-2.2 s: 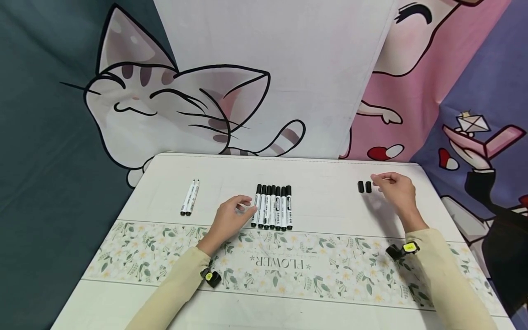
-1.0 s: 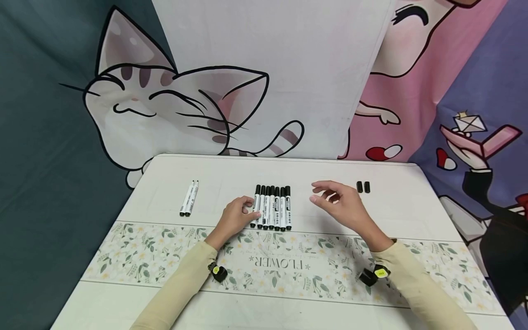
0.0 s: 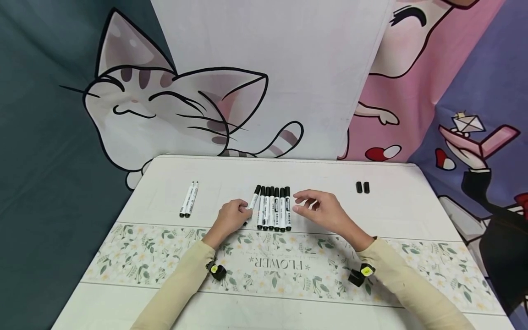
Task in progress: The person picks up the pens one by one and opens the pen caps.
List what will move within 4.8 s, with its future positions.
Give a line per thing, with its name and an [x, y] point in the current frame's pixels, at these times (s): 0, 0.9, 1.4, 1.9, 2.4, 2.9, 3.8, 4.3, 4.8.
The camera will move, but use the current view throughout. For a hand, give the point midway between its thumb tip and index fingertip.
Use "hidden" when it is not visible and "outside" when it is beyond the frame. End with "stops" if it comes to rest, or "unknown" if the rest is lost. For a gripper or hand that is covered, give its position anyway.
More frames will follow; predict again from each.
white marker pen: [252, 204] [257, 201] [268, 212] [271, 217] [272, 216] [269, 220] [270, 225] stops
black pen cap: [257, 190] [270, 188] [284, 204] [290, 214] [290, 210] [289, 214] [288, 219] stops
left hand: [248, 210] [252, 208] [261, 217] [264, 221] [269, 222] [268, 224] [269, 229] stops
right hand: [294, 203] [300, 197] [294, 200] [286, 216] [286, 212] [285, 217] [285, 222] stops

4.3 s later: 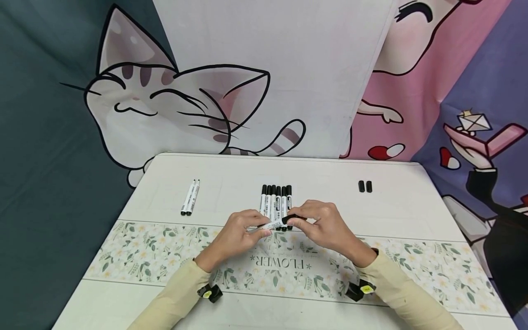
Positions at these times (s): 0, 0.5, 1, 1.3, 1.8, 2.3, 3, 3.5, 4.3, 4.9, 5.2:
white marker pen: [272, 225] [273, 226] [269, 224] [260, 219] [230, 197] [204, 183] [185, 188] [184, 193] stops
black pen cap: [290, 218] [290, 219] [294, 216] [298, 207] [309, 199] [325, 192] [335, 186] [346, 182] [357, 178] [371, 172] [377, 171]
left hand: [271, 229] [272, 228] [268, 228] [258, 223] [232, 198] [203, 185] [182, 187] [180, 191] [181, 195] [181, 187] [195, 182]
right hand: [286, 222] [286, 222] [289, 220] [295, 211] [308, 202] [325, 195] [337, 188] [349, 186] [359, 181] [373, 172] [379, 171]

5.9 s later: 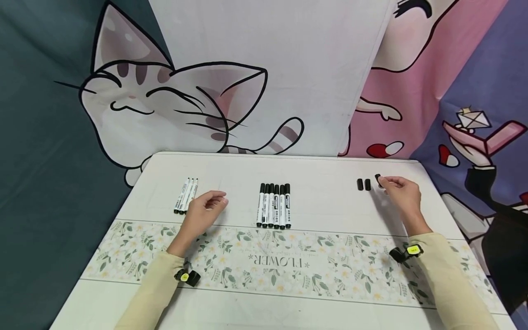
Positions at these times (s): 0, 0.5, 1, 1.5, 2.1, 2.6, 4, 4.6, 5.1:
white marker pen: [261, 205] [261, 205] [261, 205] [261, 205] [261, 205] [261, 205] [251, 199] [257, 205] [266, 211]
black pen cap: [262, 188] [262, 188] [262, 188] [262, 188] [262, 188] [262, 188] [258, 182] [270, 191] [282, 203]
left hand: [225, 199] [245, 211] [254, 213] [258, 205] [261, 205] [261, 206] [249, 204] [256, 208] [260, 213]
right hand: [383, 178] [380, 181] [380, 182] [380, 172] [351, 174] [319, 185] [299, 192] [294, 192] [285, 204]

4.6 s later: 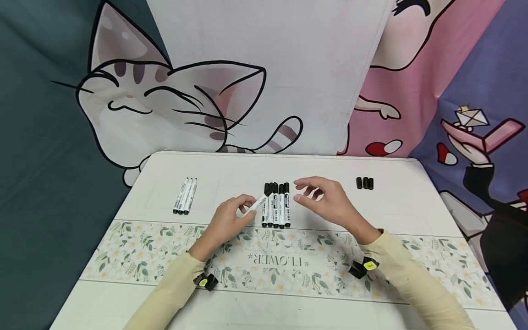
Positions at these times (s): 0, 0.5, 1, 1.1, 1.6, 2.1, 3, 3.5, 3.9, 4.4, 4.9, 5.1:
white marker pen: [257, 204] [266, 210] [268, 213] [269, 214] [270, 214] [269, 216] [268, 221] [265, 222] [257, 216] [234, 204] [204, 194] [193, 189]
black pen cap: [269, 191] [281, 203] [284, 208] [285, 210] [286, 207] [287, 211] [286, 215] [289, 212] [294, 204] [308, 197] [316, 191] [319, 190]
left hand: [255, 207] [260, 213] [262, 216] [263, 216] [269, 219] [268, 218] [269, 225] [267, 225] [259, 221] [235, 207] [204, 196] [192, 189]
right hand: [294, 191] [284, 203] [281, 211] [281, 213] [283, 210] [284, 213] [283, 218] [286, 216] [292, 207] [308, 199] [317, 194] [320, 193]

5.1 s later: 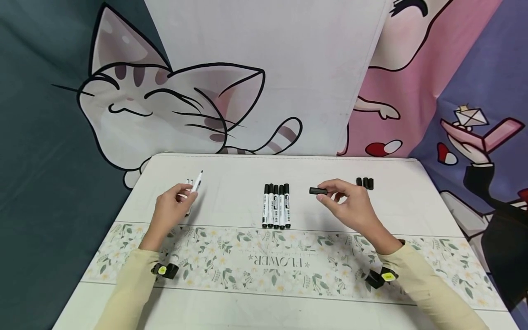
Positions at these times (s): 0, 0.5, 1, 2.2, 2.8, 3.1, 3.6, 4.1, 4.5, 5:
white marker pen: [193, 191] [178, 189] [175, 196] hidden [176, 198] stops
black pen cap: [318, 191] [328, 185] [335, 183] [371, 176] [377, 172] [379, 174] [378, 180] [377, 184] stops
left hand: [192, 191] [176, 189] [172, 194] [175, 188] [208, 195] [226, 202] [242, 206] [256, 209] [260, 206] [264, 206]
right hand: [319, 194] [331, 188] [340, 186] [374, 179] [382, 173] [383, 176] [383, 180] [384, 182] [382, 174] [354, 171]

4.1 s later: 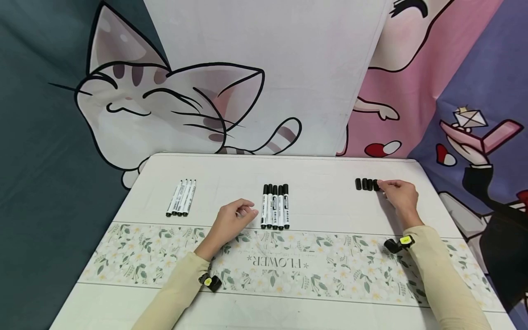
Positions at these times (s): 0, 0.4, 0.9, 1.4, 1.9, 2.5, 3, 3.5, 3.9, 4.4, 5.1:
white marker pen with black cap: [264, 206] [264, 206] [264, 206] [264, 206] [263, 206] [258, 203] [250, 196] [259, 198] [266, 207] [269, 211] [271, 214]
left hand: [255, 209] [259, 206] [263, 207] [265, 207] [263, 208] [254, 206] [248, 201] [254, 203] [260, 212] [262, 214] [270, 219]
right hand: [383, 182] [381, 175] [353, 172] [324, 185] [309, 190] [302, 189] [306, 186] [302, 185] [288, 199] [282, 210] [285, 210]

